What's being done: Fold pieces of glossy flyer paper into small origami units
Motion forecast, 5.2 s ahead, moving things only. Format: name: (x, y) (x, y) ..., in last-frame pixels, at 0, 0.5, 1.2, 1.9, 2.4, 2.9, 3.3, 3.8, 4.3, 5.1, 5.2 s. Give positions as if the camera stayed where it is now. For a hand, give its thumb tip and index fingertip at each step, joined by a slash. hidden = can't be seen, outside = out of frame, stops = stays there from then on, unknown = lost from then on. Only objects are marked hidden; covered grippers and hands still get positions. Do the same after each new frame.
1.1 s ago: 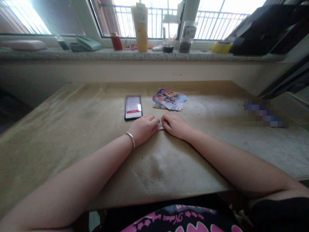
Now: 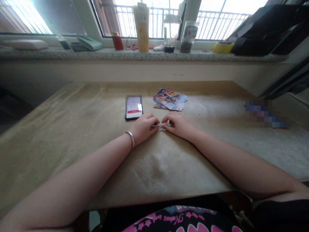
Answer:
left hand: (158, 126)/(158, 125) (158, 128)/(158, 128) (157, 127)/(153, 129) (155, 129)/(152, 130) (155, 128)/(154, 130) (154, 128)/(152, 129) (155, 127)/(154, 126) (159, 133)/(159, 130) (158, 129)/(159, 129) stops
right hand: (163, 126)/(163, 125) (163, 128)/(164, 128) (165, 127)/(166, 129) (176, 127)/(176, 128) (165, 129)/(165, 128) (168, 126)/(169, 128) (168, 125)/(169, 127) (165, 128)/(167, 129) stops

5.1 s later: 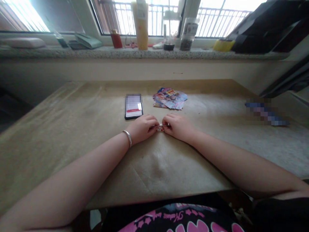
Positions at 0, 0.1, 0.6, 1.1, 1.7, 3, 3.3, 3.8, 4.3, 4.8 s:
left hand: (157, 127)/(159, 128) (157, 127)/(158, 129) (156, 127)/(157, 129) (158, 128)/(159, 128) (158, 130)/(160, 130) (157, 131)/(158, 131) (159, 134)/(160, 131) (160, 132)/(160, 129) (159, 133)/(160, 127) (161, 135)/(161, 128)
right hand: (165, 126)/(164, 127) (164, 126)/(164, 127) (162, 127)/(164, 128) (163, 128)/(165, 128) (165, 127)/(163, 127) (166, 130)/(166, 130) (167, 127)/(165, 129) (165, 128)/(163, 123) (165, 128)/(161, 117) (167, 129)/(165, 130)

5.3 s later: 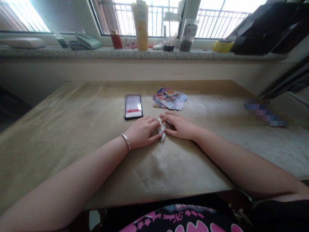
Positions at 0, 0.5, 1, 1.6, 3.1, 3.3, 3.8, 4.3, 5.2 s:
left hand: (162, 136)/(161, 128) (162, 140)/(161, 134) (158, 134)/(160, 132) (153, 125)/(153, 127) (154, 129)/(160, 127) (157, 134)/(160, 125) (157, 132)/(161, 124) (158, 131)/(159, 130) (157, 129)/(160, 129)
right hand: (165, 131)/(162, 123) (164, 131)/(164, 122) (166, 126)/(168, 124) (164, 128)/(160, 129) (169, 128)/(163, 129) (169, 128)/(163, 129) stops

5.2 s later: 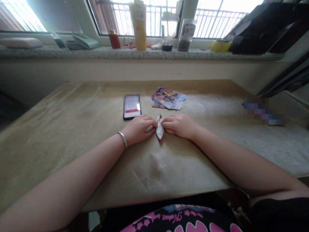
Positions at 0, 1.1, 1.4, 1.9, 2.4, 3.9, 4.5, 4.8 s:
left hand: (155, 129)/(158, 129) (157, 131)/(155, 130) (156, 131)/(154, 132) (156, 129)/(154, 130) (154, 128)/(153, 130) (156, 126)/(152, 124) (155, 128)/(153, 128) (155, 129)/(153, 129)
right hand: (164, 129)/(164, 129) (164, 130)/(161, 131) (162, 131)/(161, 131) (163, 129)/(161, 130) (161, 128)/(161, 130) (160, 124)/(163, 122) (162, 128)/(162, 128) (161, 129)/(162, 129)

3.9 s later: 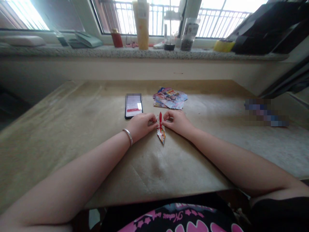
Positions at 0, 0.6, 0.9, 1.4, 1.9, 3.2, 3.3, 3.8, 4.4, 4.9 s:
left hand: (157, 125)/(154, 123) (157, 127)/(155, 127) (157, 128)/(155, 127) (157, 126)/(156, 128) (158, 126)/(160, 116) (160, 128)/(159, 127) (158, 128)/(159, 128) (155, 128)/(162, 130) (157, 130)/(159, 130) (160, 131)/(159, 125)
right hand: (162, 123)/(165, 121) (163, 127)/(164, 127) (163, 128)/(163, 128) (163, 124)/(165, 128) (163, 123)/(166, 125) (164, 128)/(161, 129) (165, 127)/(162, 128) (168, 126)/(162, 130) (167, 126)/(165, 128) (162, 131)/(164, 128)

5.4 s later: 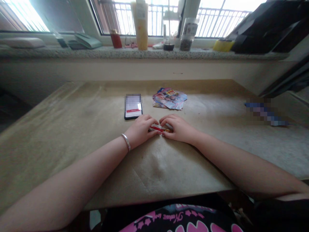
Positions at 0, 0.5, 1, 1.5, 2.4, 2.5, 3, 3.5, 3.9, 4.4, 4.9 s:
left hand: (159, 132)/(157, 126) (160, 130)/(160, 125) (158, 130)/(159, 130) (159, 133)/(161, 132) (156, 130)/(161, 129) (156, 129)/(162, 128) (157, 131)/(159, 130) (157, 132)/(158, 130) stops
right hand: (163, 133)/(161, 128) (161, 130)/(161, 129) (164, 128)/(165, 128) (168, 132)/(165, 131) (168, 127)/(163, 127) (168, 127)/(163, 126) (166, 131)/(165, 130) stops

